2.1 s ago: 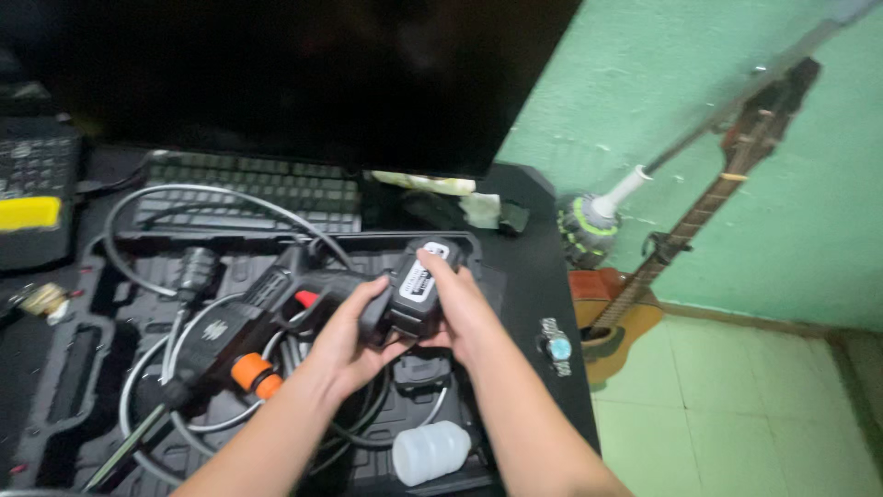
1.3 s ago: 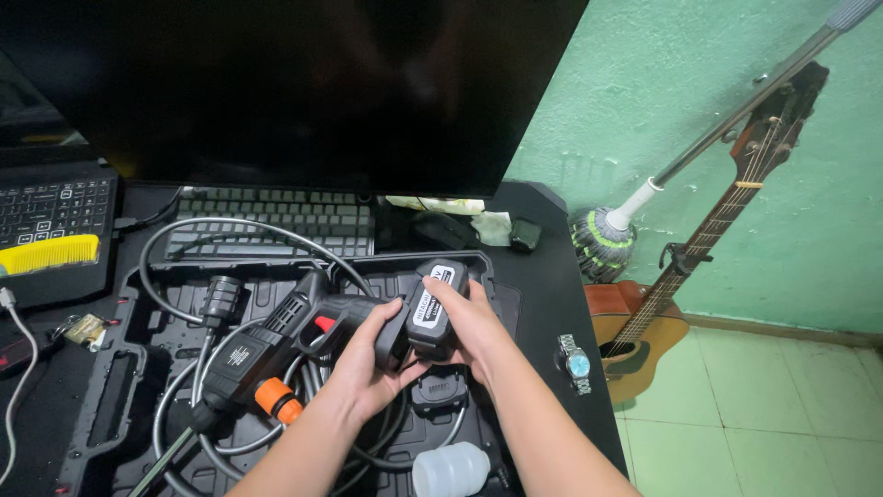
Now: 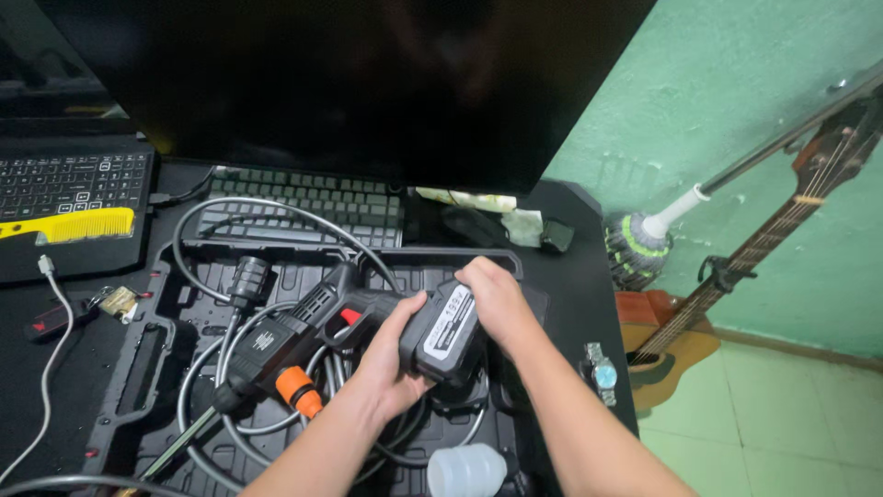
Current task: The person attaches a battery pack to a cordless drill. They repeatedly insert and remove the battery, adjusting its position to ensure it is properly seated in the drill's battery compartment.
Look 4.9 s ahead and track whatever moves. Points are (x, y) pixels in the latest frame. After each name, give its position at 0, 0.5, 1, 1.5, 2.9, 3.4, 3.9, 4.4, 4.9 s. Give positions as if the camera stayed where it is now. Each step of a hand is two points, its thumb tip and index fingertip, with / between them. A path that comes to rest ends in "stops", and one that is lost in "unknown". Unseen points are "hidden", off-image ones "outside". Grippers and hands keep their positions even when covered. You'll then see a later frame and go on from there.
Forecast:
black cordless drill-style spray gun: (297, 331) (298, 329) (305, 327) (313, 340) stops
black battery pack with white label: (451, 331) (445, 341) (460, 346) (500, 359) (498, 368) (492, 358) stops
black battery pack with white label: (459, 396) (459, 396) (459, 396) (459, 396) (459, 396) (459, 396) (457, 386) (467, 373) (468, 404)
left hand: (419, 295)/(444, 306) (416, 289)/(442, 298) (409, 280)/(436, 289) (459, 327)/(397, 312) (469, 371)/(396, 326) (455, 388)/(431, 373) (483, 404)/(428, 364) (491, 398)/(436, 375) (474, 439)/(430, 395)
right hand: (464, 274)/(463, 288) (454, 276)/(456, 288) (465, 275)/(455, 284) (471, 383)/(476, 319) (481, 407)/(479, 351) (481, 409)/(478, 354) (482, 411)/(476, 353) (482, 414)/(491, 347) (486, 397)/(491, 347)

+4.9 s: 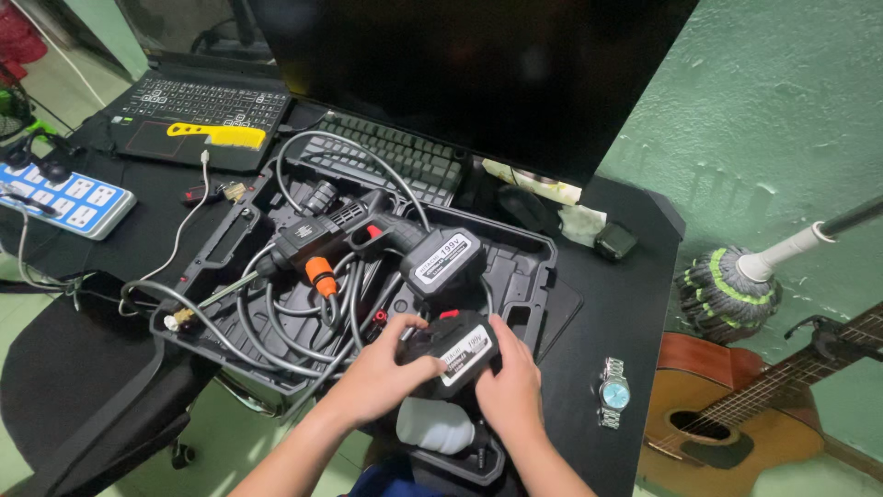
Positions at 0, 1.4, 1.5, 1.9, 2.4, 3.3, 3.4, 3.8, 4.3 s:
black cordless drill-style spray gun: (333, 228) (350, 233) stops
black battery pack with white label: (446, 266) (461, 270) (467, 272) stops
black battery pack with white label: (454, 351) (414, 338) (415, 336) (430, 336) (426, 350) (426, 345) (426, 345) (426, 343) (431, 339)
left hand: (438, 367)/(423, 328) (431, 371)/(422, 321) (428, 370)/(421, 321) (425, 350)/(418, 327) (425, 354)/(415, 337) (425, 351)/(417, 335) (425, 350)/(417, 334) (427, 350)/(419, 331) (434, 313)/(431, 310)
right hand: (478, 358)/(498, 316) (450, 278)/(497, 264) (450, 287)/(481, 283) (442, 323)/(481, 317) (466, 332)/(486, 332) (465, 328)/(484, 327) (465, 328)/(484, 326) (474, 329)/(486, 329) (487, 252)/(515, 247)

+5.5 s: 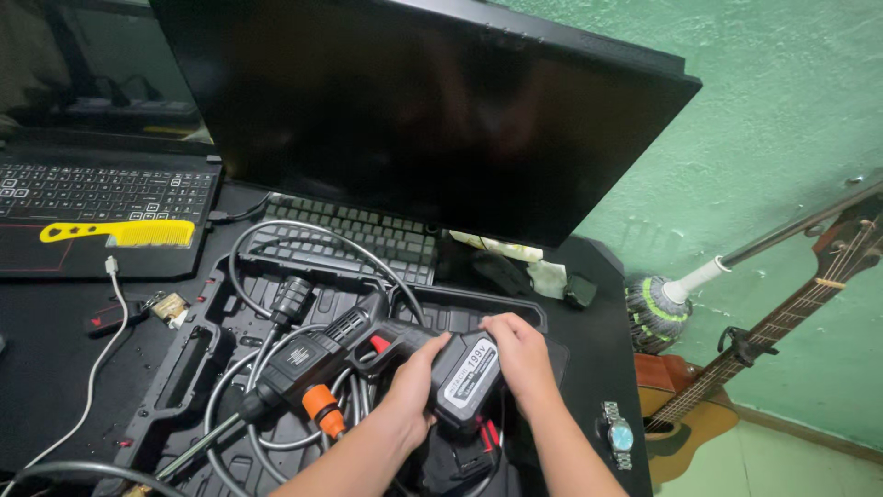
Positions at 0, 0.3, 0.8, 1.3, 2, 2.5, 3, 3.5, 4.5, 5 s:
black cordless drill-style spray gun: (333, 345) (333, 342) (334, 342) (335, 345) (333, 345) (334, 342) (334, 352) (333, 352) (328, 350) (342, 363)
black battery pack with white label: (468, 378) (471, 376) (471, 372) (469, 367) (470, 371) (470, 364) (473, 381) (471, 380) (495, 361) (486, 392)
black battery pack with white label: (462, 454) (462, 454) (462, 454) (462, 454) (462, 454) (462, 454) (462, 454) (462, 454) (462, 454) (480, 477)
left hand: (445, 337)/(461, 353) (449, 336)/(464, 355) (454, 338)/(465, 366) (449, 334)/(464, 353) (450, 338)/(461, 358) (450, 333)/(462, 356) (483, 435)/(440, 346) (466, 445)/(456, 332) (465, 382)/(455, 343) outside/(483, 449)
right hand: (489, 319)/(482, 333) (503, 304)/(483, 333) (522, 291)/(489, 326) (512, 284)/(482, 319) (510, 299)/(485, 324) (507, 298)/(486, 317) (509, 312)/(486, 334) (474, 328)/(468, 341) (515, 295)/(508, 319) (495, 343)/(499, 336)

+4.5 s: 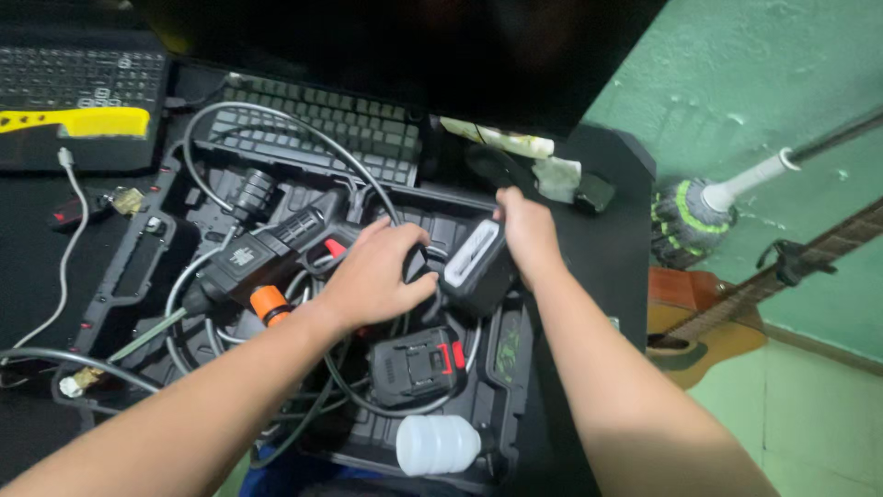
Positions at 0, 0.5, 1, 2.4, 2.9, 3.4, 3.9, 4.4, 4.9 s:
black battery pack with white label: (480, 265) (462, 297) (496, 294) stops
black battery pack with white label: (415, 366) (440, 376) (430, 368) (479, 345) (454, 355) (440, 362) stops
left hand: (436, 283)/(426, 243) (446, 415)/(450, 349) (436, 371)/(408, 316) (466, 336)/(459, 310) (430, 325)/(441, 319) (412, 332)/(425, 339) stops
right hand: (504, 192)/(497, 221) (476, 245)/(484, 238) (466, 335)/(478, 300) (530, 308)/(500, 310) (502, 329)/(479, 321) (471, 342)/(467, 329) stops

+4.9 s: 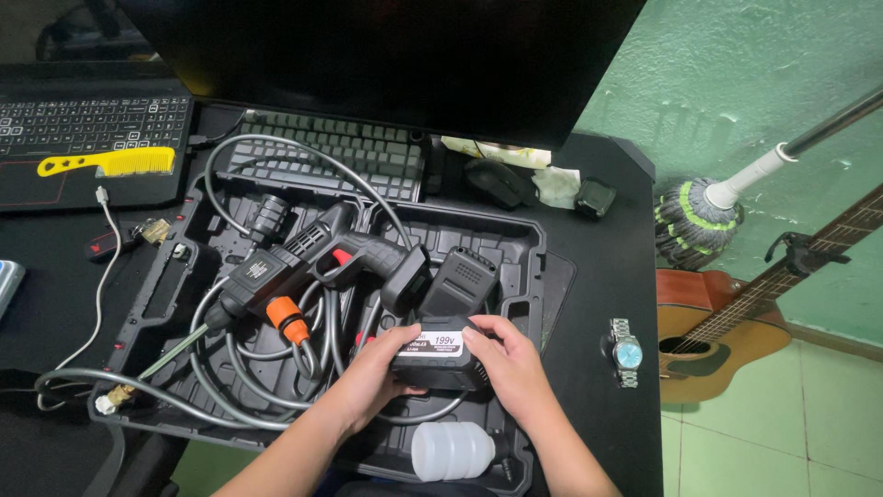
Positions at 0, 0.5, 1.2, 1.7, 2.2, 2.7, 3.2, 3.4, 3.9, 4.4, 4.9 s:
black battery pack with white label: (439, 355) (456, 356) (492, 308) (480, 318) stops
left hand: (412, 326)/(428, 339) (452, 391)/(438, 336) (491, 327)/(463, 256) (478, 303)/(455, 273) (467, 298)/(456, 276) (467, 298)/(456, 276) (466, 299)/(455, 277) (473, 299)/(454, 275) (514, 335)/(447, 264) (504, 333)/(457, 283) (501, 330)/(457, 283)
right hand: (469, 336)/(466, 325) (496, 329)/(470, 321) (549, 297)/(509, 296) (531, 311)/(503, 301) (528, 322)/(508, 294) (528, 318)/(514, 293) (528, 318)/(509, 300) (532, 315)/(503, 312) (525, 319)/(507, 297) (527, 321)/(507, 304) (527, 317)/(501, 317)

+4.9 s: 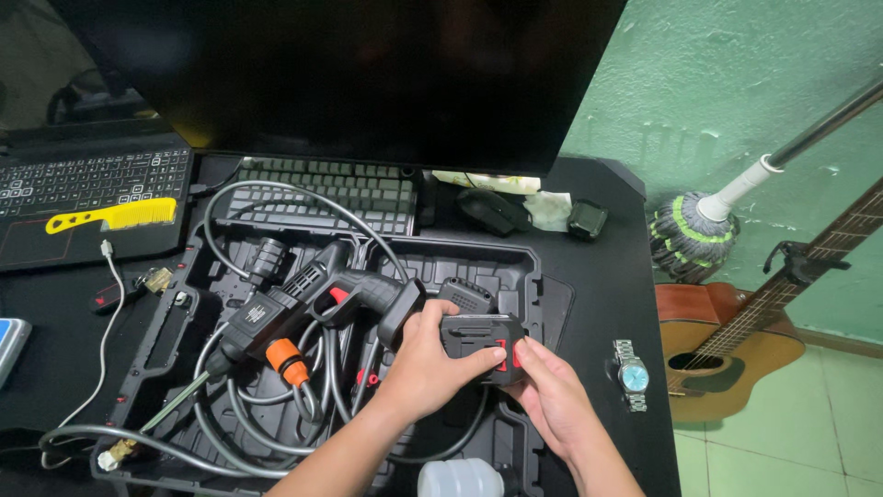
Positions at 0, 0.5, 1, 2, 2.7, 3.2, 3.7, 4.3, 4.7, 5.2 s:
black battery pack with white label: (480, 348) (480, 349) (482, 348) (483, 349) (487, 355) (479, 366) stops
left hand: (497, 358)/(452, 312) (499, 358)/(451, 306) (513, 356)/(450, 313) (516, 357)/(451, 309) (512, 363)/(455, 331) (510, 361)/(463, 346) (497, 368)/(468, 344) (499, 359)/(469, 343) stops
right hand: (525, 342)/(500, 344) (525, 343)/(500, 344) (524, 347)/(507, 334) (529, 342)/(504, 340) (527, 346)/(503, 348) (521, 347)/(501, 353) (519, 348)/(492, 347) (522, 350)/(496, 339) (506, 367)/(493, 340) (524, 343)/(500, 340)

